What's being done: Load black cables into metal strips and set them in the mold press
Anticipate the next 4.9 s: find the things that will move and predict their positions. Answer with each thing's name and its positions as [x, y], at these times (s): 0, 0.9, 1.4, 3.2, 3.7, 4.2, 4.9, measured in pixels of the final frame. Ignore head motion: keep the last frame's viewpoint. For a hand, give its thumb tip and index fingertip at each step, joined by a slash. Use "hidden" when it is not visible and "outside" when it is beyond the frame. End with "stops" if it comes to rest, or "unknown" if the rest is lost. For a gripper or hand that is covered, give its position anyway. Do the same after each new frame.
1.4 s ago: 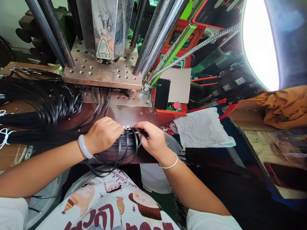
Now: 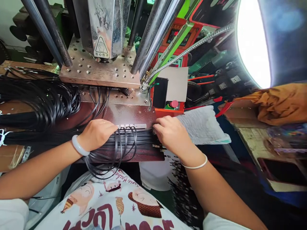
slotted metal strip: [130, 127] [127, 126] hidden [122, 126] stops
slotted metal strip: hidden hidden hidden [104, 85] [106, 81] [116, 93] [129, 108]
bunch of black cables: [99, 102] [99, 102] [99, 102] [102, 108] [103, 105] [113, 108] [123, 97]
bunch of black cables: [122, 150] [121, 149] [114, 156] [126, 146] stops
left hand: [113, 129]/[117, 130] [107, 126]/[118, 123] [107, 127]/[117, 127] unknown
right hand: [155, 128]/[154, 132] [137, 121]/[131, 120] [122, 124]/[120, 128] [114, 73]/[110, 74] [118, 75]/[121, 81] [122, 98]/[115, 93] [127, 92]/[126, 91]

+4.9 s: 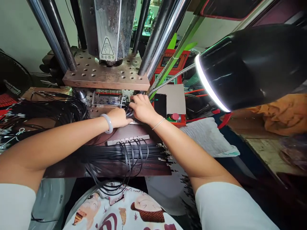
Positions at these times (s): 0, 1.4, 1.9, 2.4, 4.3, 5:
slotted metal strip: [133, 122] [124, 122] [124, 122] [120, 121] hidden [134, 118]
right hand: [131, 108]/[130, 107] [185, 144]/[179, 141] [151, 141]/[145, 137] [131, 124]/[129, 121] unknown

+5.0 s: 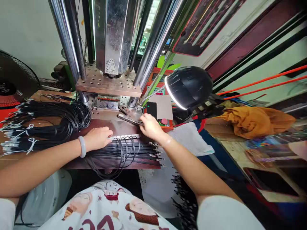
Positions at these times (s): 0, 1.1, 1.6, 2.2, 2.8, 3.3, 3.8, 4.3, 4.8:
slotted metal strip: [125, 137] [107, 105] [106, 106] [106, 105] [106, 105] hidden hidden hidden hidden
slotted metal strip: [130, 120] [131, 121] [131, 121] [131, 121] [131, 121] [131, 121] [129, 126] [138, 126] [138, 126]
bunch of black cables: [125, 155] [104, 122] [105, 124] [108, 116] stops
bunch of black cables: hidden hidden hidden hidden hidden hidden [127, 141] [136, 140] [134, 139]
left hand: [110, 140]/[109, 139] [98, 106]/[106, 101] [93, 105]/[100, 101] [66, 180]/[71, 172] [69, 163]/[67, 155] [85, 195]/[91, 187] [118, 145]/[116, 140] [130, 141]/[119, 143] [136, 144]/[127, 143]
right hand: [138, 126]/[136, 123] [116, 107]/[111, 103] [117, 105]/[115, 103] [144, 168]/[140, 166] [139, 166]/[134, 160] [127, 185]/[124, 185] [140, 128]/[137, 122] [172, 141]/[170, 138] [139, 140]/[134, 134]

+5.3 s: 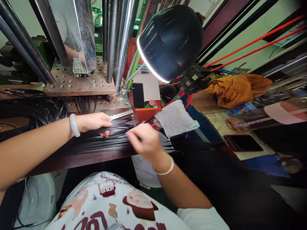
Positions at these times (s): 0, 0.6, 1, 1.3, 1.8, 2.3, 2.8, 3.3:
slotted metal strip: [120, 115] [120, 115] [120, 115] [108, 120] [106, 123] [103, 127] [101, 131] [99, 132]
bunch of black cables: [118, 126] [119, 124] [109, 126] [85, 117] [85, 119] [96, 131] [105, 144] [103, 149]
left hand: [118, 129]/[109, 130] [115, 129]/[107, 131] [109, 121]/[114, 117] [104, 106]/[105, 106] [103, 111]/[104, 110] [103, 117]/[105, 118] [97, 126]/[103, 128] [98, 130]/[104, 131]
right hand: [128, 132]/[128, 134] [130, 125]/[129, 118] [121, 121]/[114, 116] [117, 121]/[115, 119] [105, 118]/[104, 119] [111, 124]/[112, 126] [108, 130]/[108, 132] [110, 133]/[109, 135]

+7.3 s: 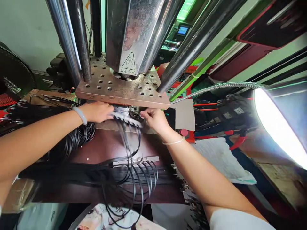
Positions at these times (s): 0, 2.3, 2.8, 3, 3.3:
slotted metal strip: [126, 119] [123, 126] stops
slotted metal strip: [136, 160] [117, 111] stops
bunch of black cables: [143, 182] [108, 132] [111, 133] stops
right hand: [134, 111]/[135, 116] [134, 99]/[128, 97] [139, 115]/[132, 107] [171, 147]/[169, 145] [151, 222]/[149, 221]

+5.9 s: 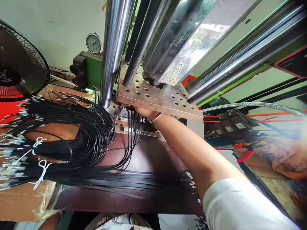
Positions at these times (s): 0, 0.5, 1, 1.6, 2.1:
right hand: [136, 92]/[130, 96] [149, 151]/[147, 155] unknown

